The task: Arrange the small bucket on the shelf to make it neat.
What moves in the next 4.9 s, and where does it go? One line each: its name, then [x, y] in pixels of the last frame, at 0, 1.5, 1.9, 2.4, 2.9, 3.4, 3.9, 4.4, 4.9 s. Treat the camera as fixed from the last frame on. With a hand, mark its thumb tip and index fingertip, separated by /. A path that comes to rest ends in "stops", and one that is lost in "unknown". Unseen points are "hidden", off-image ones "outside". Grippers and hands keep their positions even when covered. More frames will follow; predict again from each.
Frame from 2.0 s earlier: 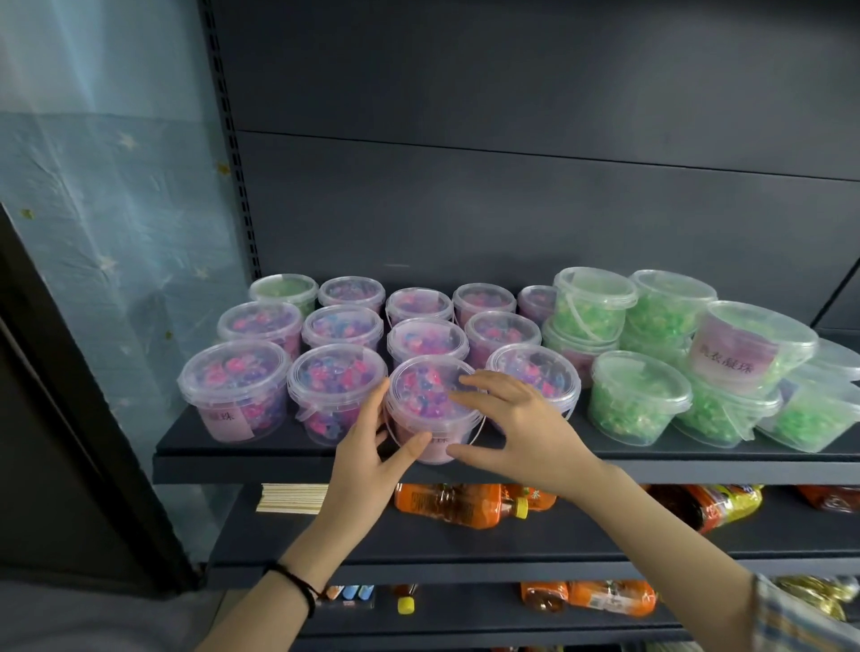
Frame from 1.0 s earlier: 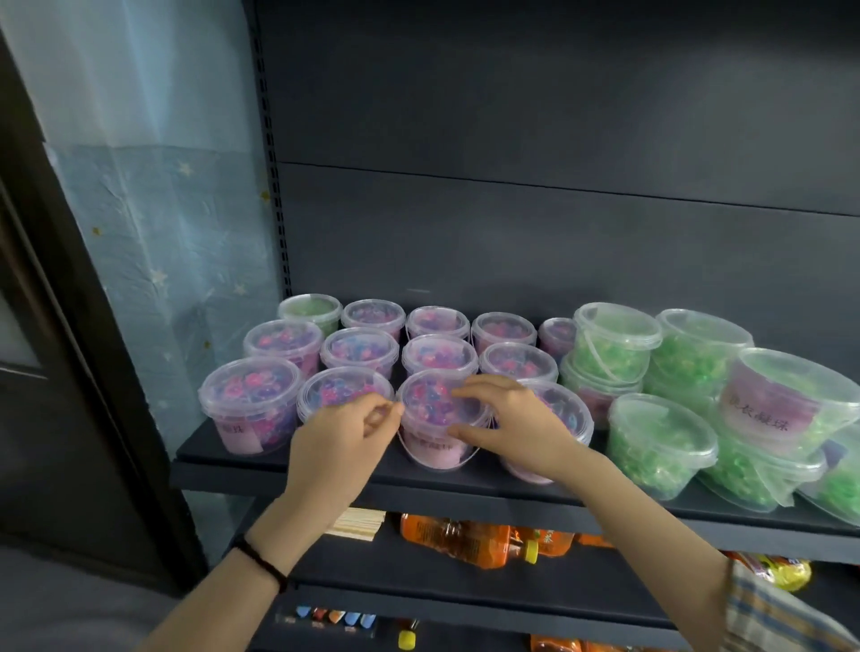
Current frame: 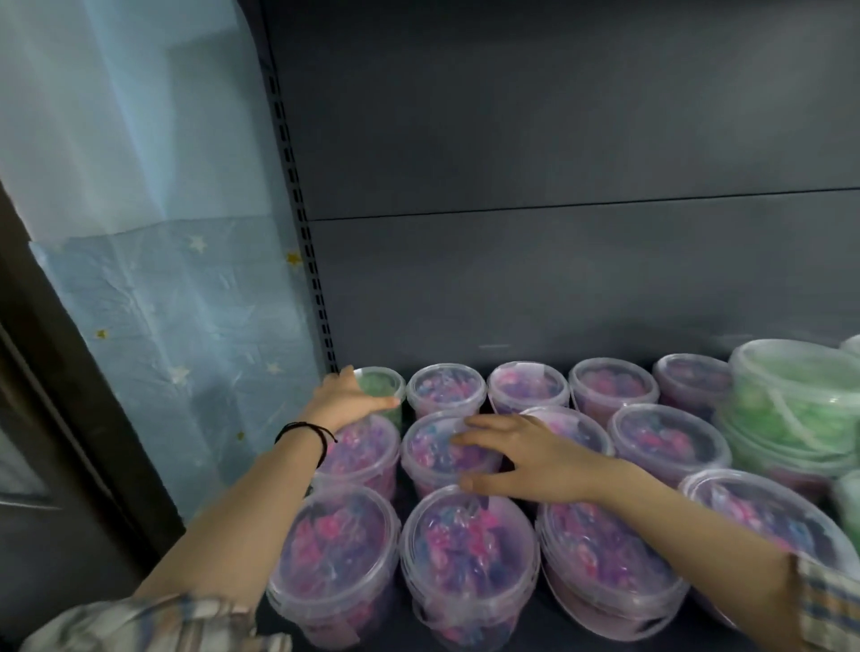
small bucket of green pods: [376, 394] outside outside outside outside stops
left hand: [412, 399]/[360, 376] outside outside outside outside outside outside outside outside
right hand: [459, 478]/[445, 431] outside outside outside outside outside outside outside outside

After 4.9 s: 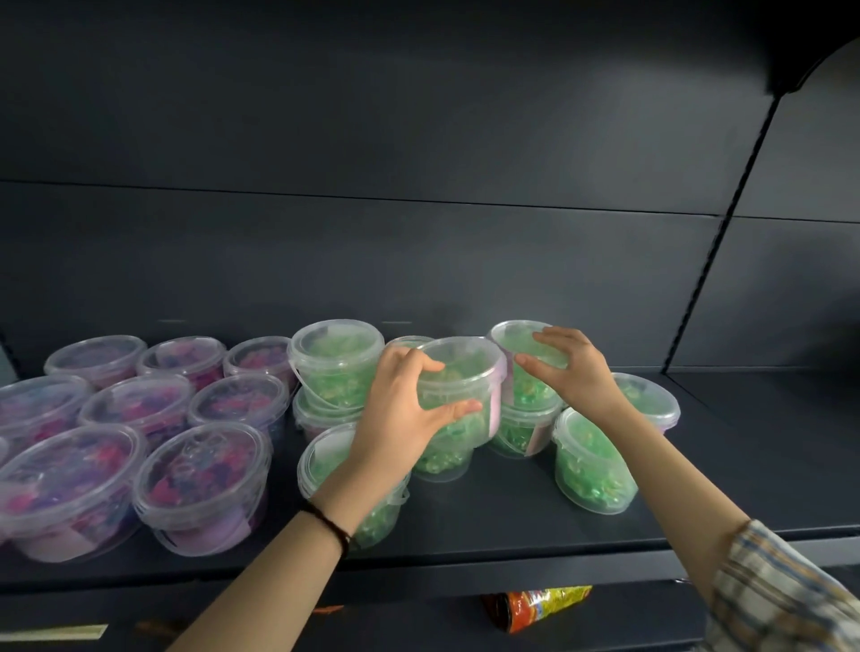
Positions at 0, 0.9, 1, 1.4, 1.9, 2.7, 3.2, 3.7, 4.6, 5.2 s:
small bucket of green pods: [460, 390] [491, 457] [489, 461] [469, 473] [465, 483] [465, 483] [465, 483] [465, 483] [465, 483] hidden
small bucket of green pods with white handle: [336, 362] [336, 362] [336, 362] [336, 362] [346, 360] [437, 366] [440, 369] [444, 370] [470, 362] [470, 362]
small bucket of pink and purple pods: hidden hidden hidden hidden hidden [336, 353] [339, 350] [344, 351] [97, 319] outside
left hand: [479, 406]/[442, 373] [522, 512]/[481, 465] [514, 513]/[471, 464] [498, 489]/[445, 450] [369, 375]/[316, 327] [405, 377]/[378, 353] [366, 363]/[331, 346] [375, 367]/[334, 339] [65, 305]/[126, 247] outside
right hand: [515, 357]/[531, 335] [507, 364]/[531, 337] [508, 366]/[532, 336] [508, 366]/[532, 336] [504, 365]/[521, 339] [426, 369]/[425, 333] [406, 367]/[408, 343] [411, 371]/[410, 344] [158, 315]/[170, 288] outside/[9, 291]

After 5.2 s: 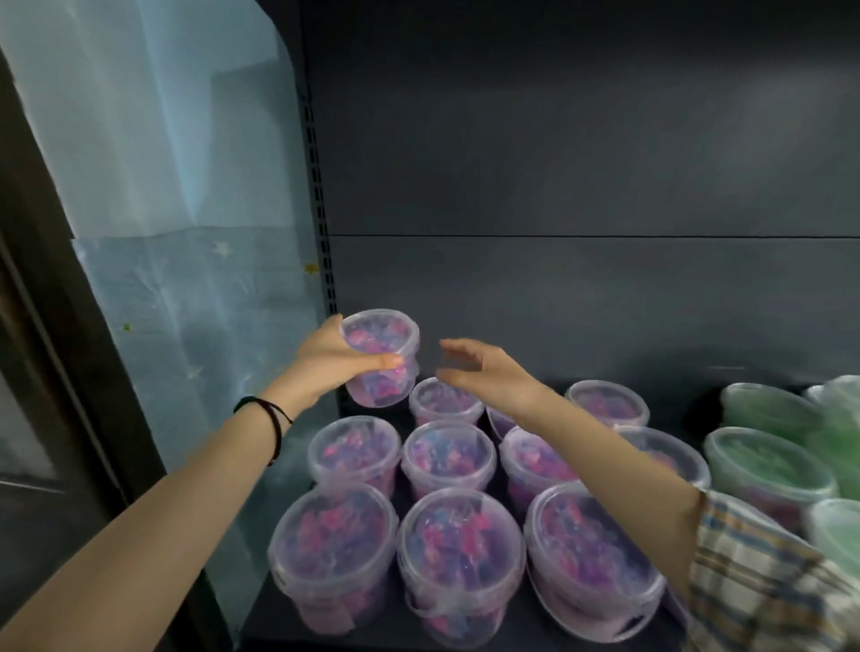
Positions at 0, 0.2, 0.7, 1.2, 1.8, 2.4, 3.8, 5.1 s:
small bucket of pink and purple pods: [379, 356] [369, 369] [367, 396] [365, 394] [367, 399] [366, 401] stops
left hand: [409, 357]/[378, 337] [401, 361]/[353, 350] [387, 380]/[348, 372] [353, 388]/[338, 400] [353, 386]/[337, 380] [363, 407]/[347, 396] [334, 456]/[331, 435] [378, 490]/[377, 416]
right hand: [437, 373]/[438, 342] [448, 415]/[442, 395] [404, 401]/[406, 380] [382, 403]/[382, 388] [385, 394]/[385, 382] [384, 419]/[391, 400] [313, 606]/[310, 536] [461, 413]/[455, 401]

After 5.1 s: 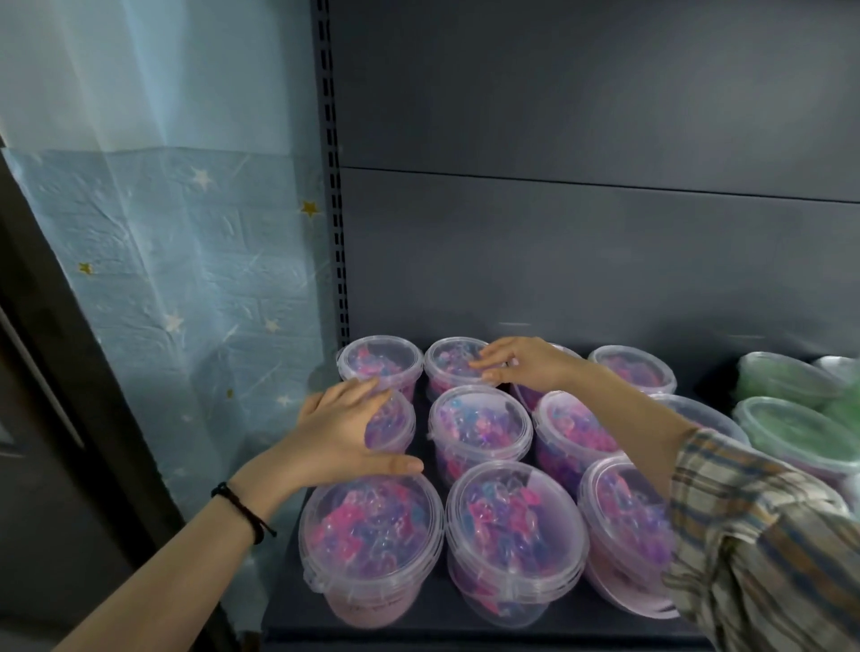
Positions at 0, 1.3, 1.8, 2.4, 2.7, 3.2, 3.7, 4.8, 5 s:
small bucket of pink and purple pods: [480, 429] [480, 429] [480, 429] [471, 432] [471, 432] [477, 435] [460, 430] [473, 425] [473, 425]
left hand: [420, 468]/[396, 381] [474, 495]/[491, 446] [488, 514]/[480, 442] [456, 453]/[422, 371] [443, 465]/[434, 400] [447, 479]/[411, 395] [428, 489]/[397, 395] [426, 480]/[401, 402] [426, 484]/[401, 402]
right hand: [484, 378]/[474, 365] [445, 371]/[465, 352] [424, 363]/[474, 357] [489, 445]/[461, 405] [471, 450]/[468, 403] [504, 461]/[449, 421] [432, 439]/[453, 390] [527, 585]/[472, 487] [520, 580]/[480, 479]

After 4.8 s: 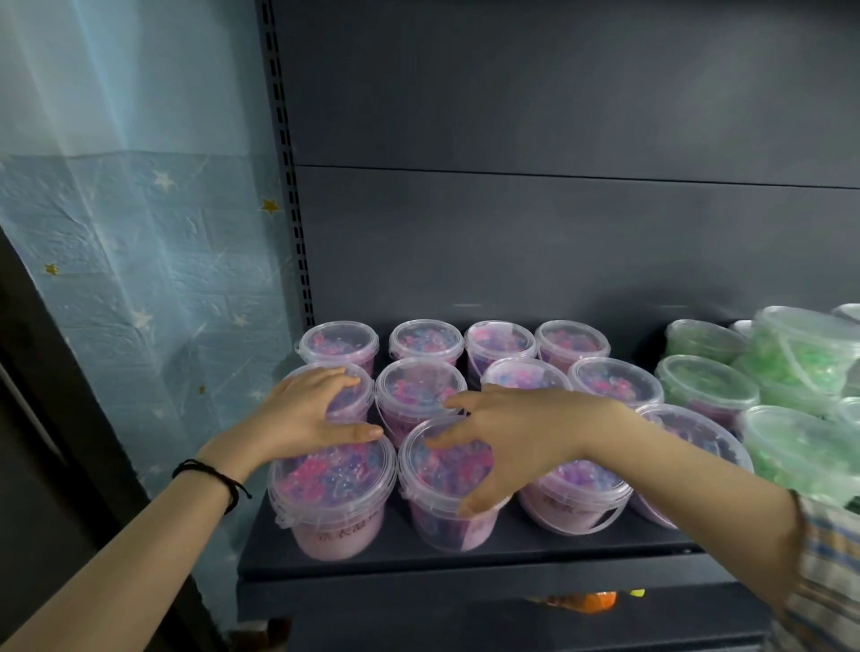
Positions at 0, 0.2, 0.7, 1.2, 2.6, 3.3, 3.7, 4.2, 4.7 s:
small bucket of pink and purple pods: [524, 378] [524, 378] [524, 378] [524, 378] [524, 378] [524, 378] [524, 378] [513, 391] [511, 392]
left hand: [380, 434]/[361, 375] [379, 435]/[361, 376] [376, 440]/[362, 375] [464, 424]/[444, 360] stops
right hand: [463, 504]/[420, 435] [457, 500]/[427, 429] [405, 491]/[479, 457] [513, 352]/[517, 353] [507, 364]/[477, 334] [496, 361]/[472, 333] [498, 363]/[532, 367] [530, 417]/[479, 364] [492, 412]/[481, 357]

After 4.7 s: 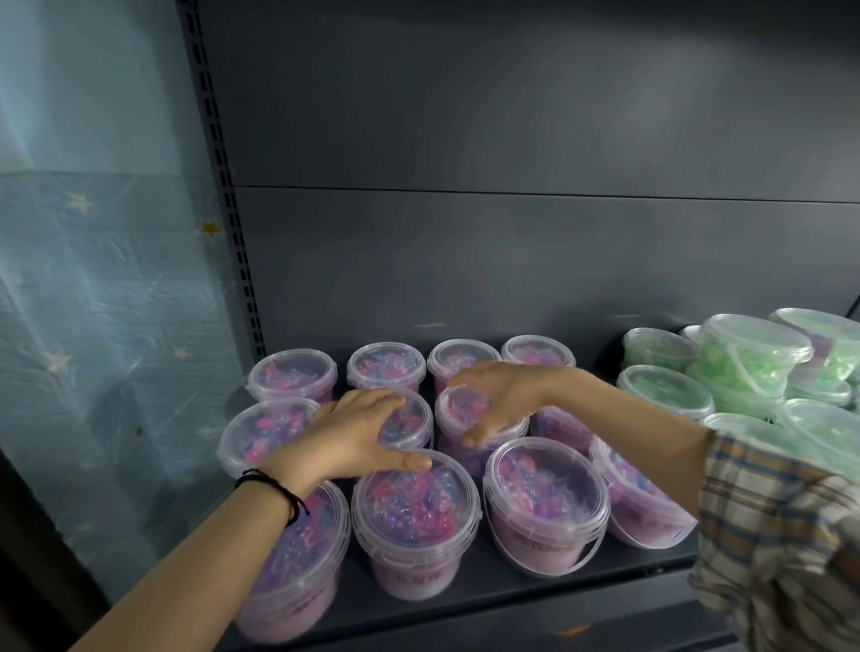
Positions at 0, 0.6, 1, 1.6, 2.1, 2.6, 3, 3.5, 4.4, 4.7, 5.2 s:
small bucket of pink and purple pods: [544, 505] [544, 505] [559, 507] [560, 511] [583, 520] stops
small labelled bucket of green pods: [665, 393] [665, 393] [665, 393] [665, 393] [665, 393] [665, 393] [665, 393] [665, 393] [633, 384] [610, 365] [670, 369]
small bucket of pink and purple pods: [480, 421] [495, 418] stops
small bucket of pink and purple pods: [642, 495] [642, 495] [642, 495] [642, 495] [655, 485] [649, 506] [624, 499] stops
left hand: [432, 466]/[407, 394] [447, 465]/[418, 395] [542, 537]/[538, 473] [566, 552]/[519, 499] [608, 518]/[536, 430] [633, 518]/[537, 436] [637, 503]/[557, 419] [656, 487]/[616, 421] [673, 490]/[616, 430] [673, 489]/[615, 427] [753, 488]/[673, 416]
right hand: [461, 443]/[447, 382] [472, 431]/[469, 383] [499, 440]/[458, 395] [504, 432]/[468, 405] [667, 493]/[605, 442] [676, 513]/[613, 468] [629, 456]/[580, 412] [613, 442]/[579, 404] [625, 384]/[607, 373] [600, 362]/[585, 353] [714, 421]/[683, 399]

